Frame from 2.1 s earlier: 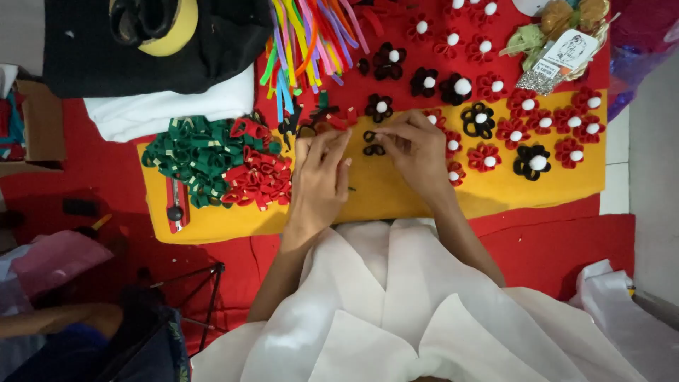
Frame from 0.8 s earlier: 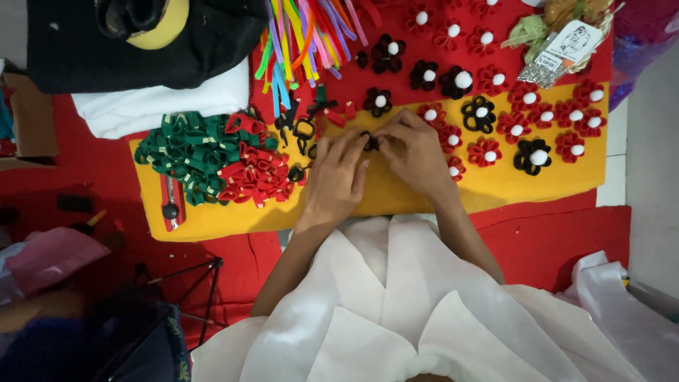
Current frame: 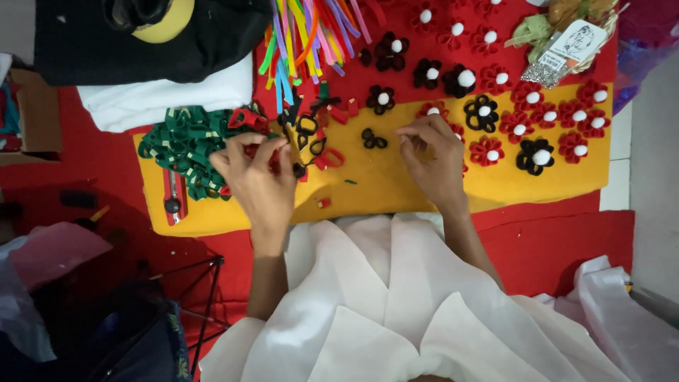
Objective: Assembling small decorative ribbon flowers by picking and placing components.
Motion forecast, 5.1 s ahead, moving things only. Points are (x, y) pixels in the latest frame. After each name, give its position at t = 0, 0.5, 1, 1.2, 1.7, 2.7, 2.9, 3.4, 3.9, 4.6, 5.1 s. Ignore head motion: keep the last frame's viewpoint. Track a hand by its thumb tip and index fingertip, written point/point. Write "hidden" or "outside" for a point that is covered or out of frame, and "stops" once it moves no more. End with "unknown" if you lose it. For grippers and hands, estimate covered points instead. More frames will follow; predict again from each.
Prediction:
black ribbon loop: (299, 170) (298, 173) (348, 177) (353, 176) (373, 153) (379, 166) (383, 166) (383, 156) (387, 129) stops
left hand: (284, 148)/(284, 148) (300, 182)/(294, 174) (343, 179)/(343, 181) (349, 178)/(348, 182) (360, 184)/(362, 140) (371, 162)/(378, 165) (375, 160)/(383, 161) (379, 150)/(389, 140) (372, 166)/(366, 129) (372, 156)/(376, 125) (368, 153)/(376, 125)
right hand: (404, 136)/(396, 133) (404, 141)/(396, 137) (368, 172)/(364, 158) (365, 169)/(362, 162) (387, 155)/(387, 151) (391, 156)/(379, 146) (394, 161)/(382, 156) (390, 161)/(387, 157) (392, 131)/(393, 130) (390, 138)/(390, 133) (391, 139)/(392, 135)

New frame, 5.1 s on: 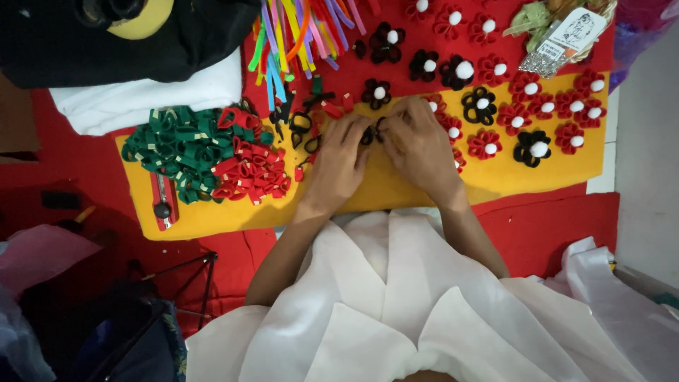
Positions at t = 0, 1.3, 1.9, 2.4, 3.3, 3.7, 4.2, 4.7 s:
left hand: (363, 146)/(371, 118) (360, 140)/(368, 118) (357, 146)/(360, 120) (361, 165)/(363, 140) (352, 159)/(349, 130) (356, 158)/(355, 127) (354, 153)/(355, 115) (341, 160)/(336, 121)
right hand: (386, 132)/(388, 127) (388, 144)/(380, 117) (440, 86)/(431, 73) outside (368, 133)/(368, 131) (431, 131)/(431, 116) (387, 150)/(379, 119) (370, 146)/(361, 136)

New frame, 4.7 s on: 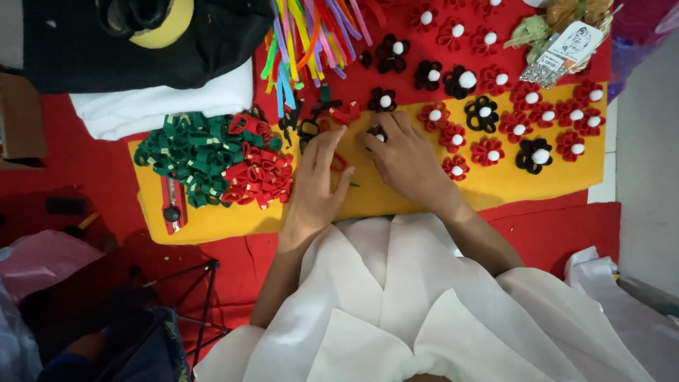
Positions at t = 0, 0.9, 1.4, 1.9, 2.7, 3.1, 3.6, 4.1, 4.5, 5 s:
black ribbon flower: (377, 136) (443, 157) (421, 159) (422, 162) (429, 162) (425, 161) (424, 162) (428, 163) (428, 163) hidden
white pom-pom: (380, 138) (449, 156) (422, 156) (424, 161) (428, 162) (427, 160) (427, 163) (430, 162) (430, 162) hidden
left hand: (349, 164)/(345, 126) (362, 164)/(358, 125) (364, 165)/(361, 127) (382, 176)/(389, 154) (424, 161)/(428, 156) (416, 162)/(426, 149) (415, 162)/(417, 153) (318, 157)/(319, 156) (272, 157)/(268, 146) (303, 152)/(307, 142)
right hand: (376, 152)/(368, 142) (437, 164)/(427, 148) (429, 170)/(426, 156) (432, 160)/(429, 157) (438, 157)/(445, 165) (430, 161)/(433, 157) (431, 166)/(432, 160) (446, 151)/(448, 150) (406, 161)/(407, 161) (402, 179)/(403, 177)

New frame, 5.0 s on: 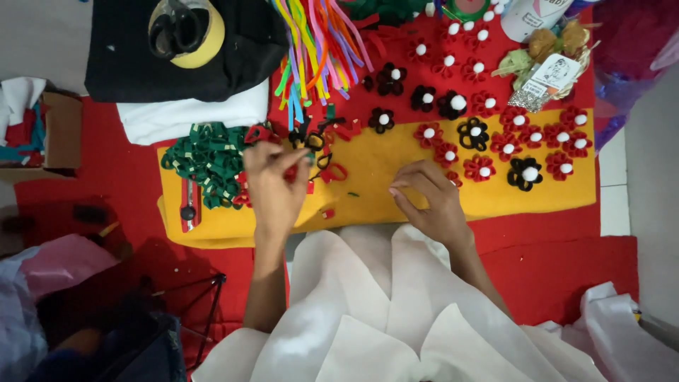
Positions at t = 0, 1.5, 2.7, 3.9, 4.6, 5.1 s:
green ribbon loop: (309, 157) (375, 161) (376, 149) (375, 159) stops
green ribbon loop: hidden (350, 160) (369, 149) (366, 156) stops
left hand: (305, 161)/(309, 152) (345, 162)/(349, 151) (361, 151)/(361, 148) (354, 156)/(360, 160) (368, 166)/(362, 151) (369, 164)/(361, 151)
right hand: (391, 186)/(392, 184) (387, 159)/(378, 152) (386, 149)/(390, 150) (382, 155)/(382, 156) stops

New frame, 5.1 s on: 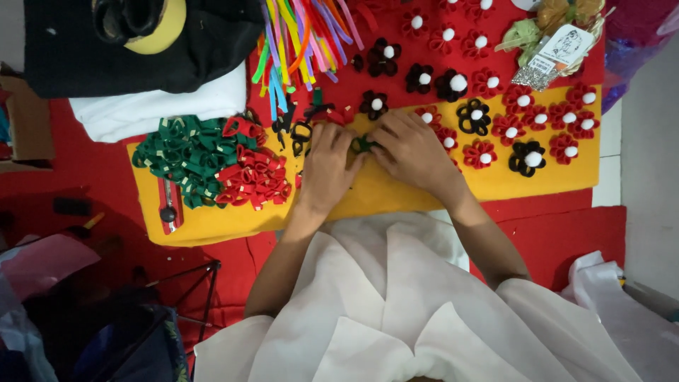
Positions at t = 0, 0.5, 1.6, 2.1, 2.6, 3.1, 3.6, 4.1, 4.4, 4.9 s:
green ribbon loop: hidden hidden (360, 164) (358, 165) (361, 172) (368, 175) (373, 172) (374, 161) (370, 157) (369, 157)
green ribbon loop: hidden hidden hidden hidden (336, 152) (348, 172) (337, 173) hidden hidden hidden
left hand: (362, 152)/(354, 138) (226, 155)/(214, 146) (344, 151)/(345, 149) (346, 153)/(349, 154) (327, 151)/(328, 150) (344, 173)/(341, 172) (346, 164)/(342, 159) (342, 153)/(341, 154) (344, 157)/(339, 155) (349, 155)/(349, 157)
right hand: (376, 145)/(377, 141) (405, 140)/(401, 132) (394, 154)/(393, 147) (369, 171)/(369, 164) (370, 169)/(374, 170) (375, 174)/(380, 174) (377, 169)/(387, 169) (379, 155)/(381, 156) (373, 153)/(376, 151) (374, 152)/(380, 151)

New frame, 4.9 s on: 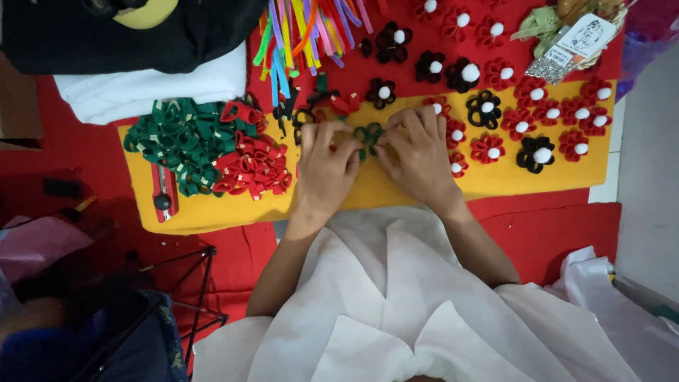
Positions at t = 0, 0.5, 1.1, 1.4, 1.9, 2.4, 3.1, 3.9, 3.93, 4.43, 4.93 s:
left hand: (352, 147)/(353, 149) (362, 152)/(354, 155) (362, 143)/(357, 147) (358, 145)/(359, 139) (360, 141)/(358, 140) (364, 145)/(359, 140) (356, 144)/(358, 142) (358, 154)/(361, 126) (358, 154)/(362, 126) (361, 151)/(361, 128) (365, 152)/(364, 134)
right hand: (379, 145)/(385, 144) (379, 146)/(381, 134) (379, 144)/(382, 136) (394, 140)/(392, 140) (384, 140)/(389, 139) (379, 143)/(386, 141) (377, 142)/(379, 135) (390, 141)/(388, 134) (390, 142)/(389, 135) (381, 153)/(384, 155) (389, 137)/(386, 133)

